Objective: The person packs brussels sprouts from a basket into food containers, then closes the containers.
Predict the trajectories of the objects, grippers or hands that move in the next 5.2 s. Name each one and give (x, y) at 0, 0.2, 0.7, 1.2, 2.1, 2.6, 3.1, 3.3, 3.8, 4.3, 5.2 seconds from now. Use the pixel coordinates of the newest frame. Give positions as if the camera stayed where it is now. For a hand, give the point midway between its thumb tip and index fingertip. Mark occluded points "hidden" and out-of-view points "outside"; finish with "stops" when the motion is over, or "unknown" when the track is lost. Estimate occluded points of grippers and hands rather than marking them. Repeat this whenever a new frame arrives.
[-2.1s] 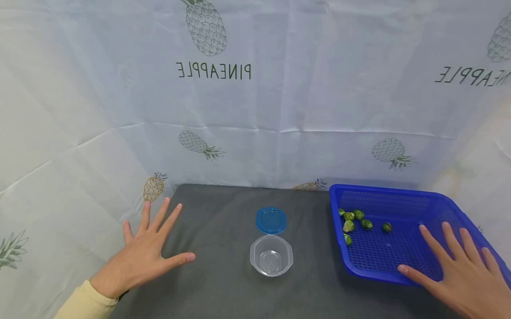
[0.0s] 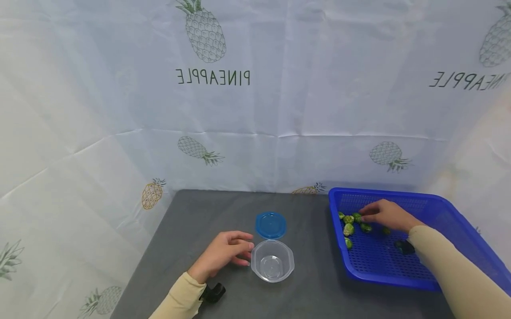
green brussels sprout: (358, 217) (358, 217) (357, 216) (358, 217) (335, 208) (280, 229) (265, 251) (264, 252) (266, 261) (267, 271) (267, 271)
right hand: (363, 219) (363, 219) (361, 219) (361, 219) (336, 210) (280, 234) (264, 256) (263, 257) (260, 260) (284, 246) (353, 238)

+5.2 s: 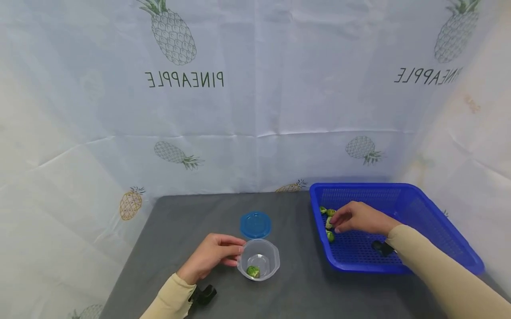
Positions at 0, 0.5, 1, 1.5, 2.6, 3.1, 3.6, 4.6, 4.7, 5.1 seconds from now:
green brussels sprout: (330, 236) (329, 235) (328, 234) (329, 233) (273, 239) (263, 256) (262, 268) (266, 259) stops
right hand: (334, 232) (329, 237) (328, 238) (330, 236) (271, 241) (260, 261) (259, 273) (296, 224) (311, 217) (345, 212)

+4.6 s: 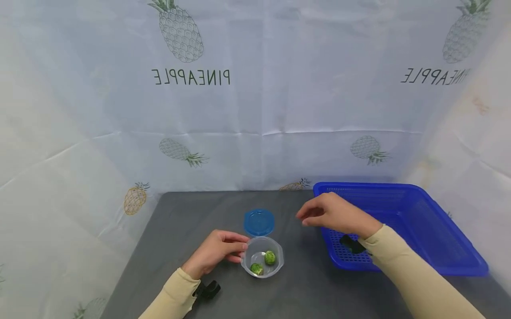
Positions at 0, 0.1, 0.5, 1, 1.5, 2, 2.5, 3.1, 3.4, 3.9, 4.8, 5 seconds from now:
dark green brussels sprout: (350, 219) (350, 219) (350, 219) (350, 219) (348, 218) (348, 218) (348, 209) (311, 207) (282, 216) (262, 237) (254, 248) (253, 255)
right hand: (301, 224) (316, 217) (349, 212) (352, 216) (351, 218) (350, 220) (349, 211) (311, 209) (284, 217) (260, 238) (251, 251) (250, 252)

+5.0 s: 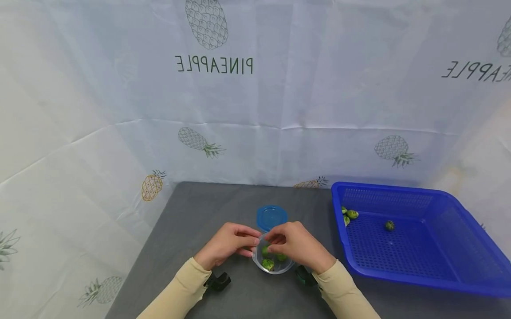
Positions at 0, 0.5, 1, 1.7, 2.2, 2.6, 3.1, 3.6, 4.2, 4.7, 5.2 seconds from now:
small dark brussels sprout: (390, 225) (390, 225) (390, 225) (390, 225) (390, 226) (390, 226) (388, 221) (357, 215) (295, 235) (282, 256) (281, 262)
right hand: (265, 249) (269, 247) (335, 224) (394, 223) (394, 226) (393, 226) (388, 222) (357, 218) (295, 238) (280, 259) (279, 268)

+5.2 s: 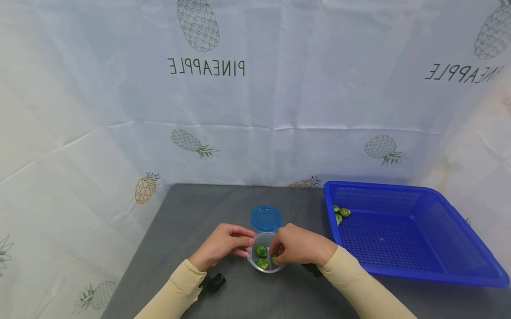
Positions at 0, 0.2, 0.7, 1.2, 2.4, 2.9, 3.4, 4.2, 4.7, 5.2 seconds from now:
yellow-green brussels sprout: (345, 212) (345, 212) (345, 212) hidden (344, 212) (345, 211) (349, 210) (344, 210) (292, 219) (270, 234)
right hand: (272, 266) (272, 266) (285, 245) (338, 214) (346, 213) (345, 214) (349, 213) (343, 214) (291, 223) (268, 238)

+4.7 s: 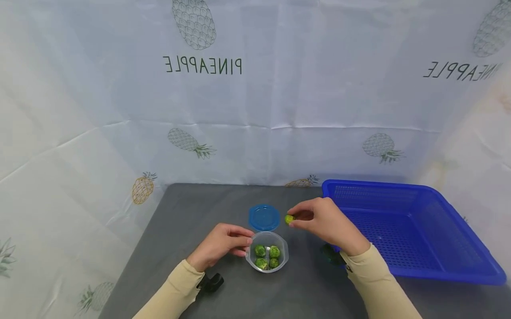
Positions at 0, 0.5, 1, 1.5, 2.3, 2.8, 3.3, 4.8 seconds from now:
yellow-green brussels sprout: (290, 219) (268, 234) (268, 237) (268, 238) (269, 243) stops
right hand: (289, 223) (266, 238) (265, 242) (265, 243) (272, 235) (334, 207) (342, 214) (346, 216)

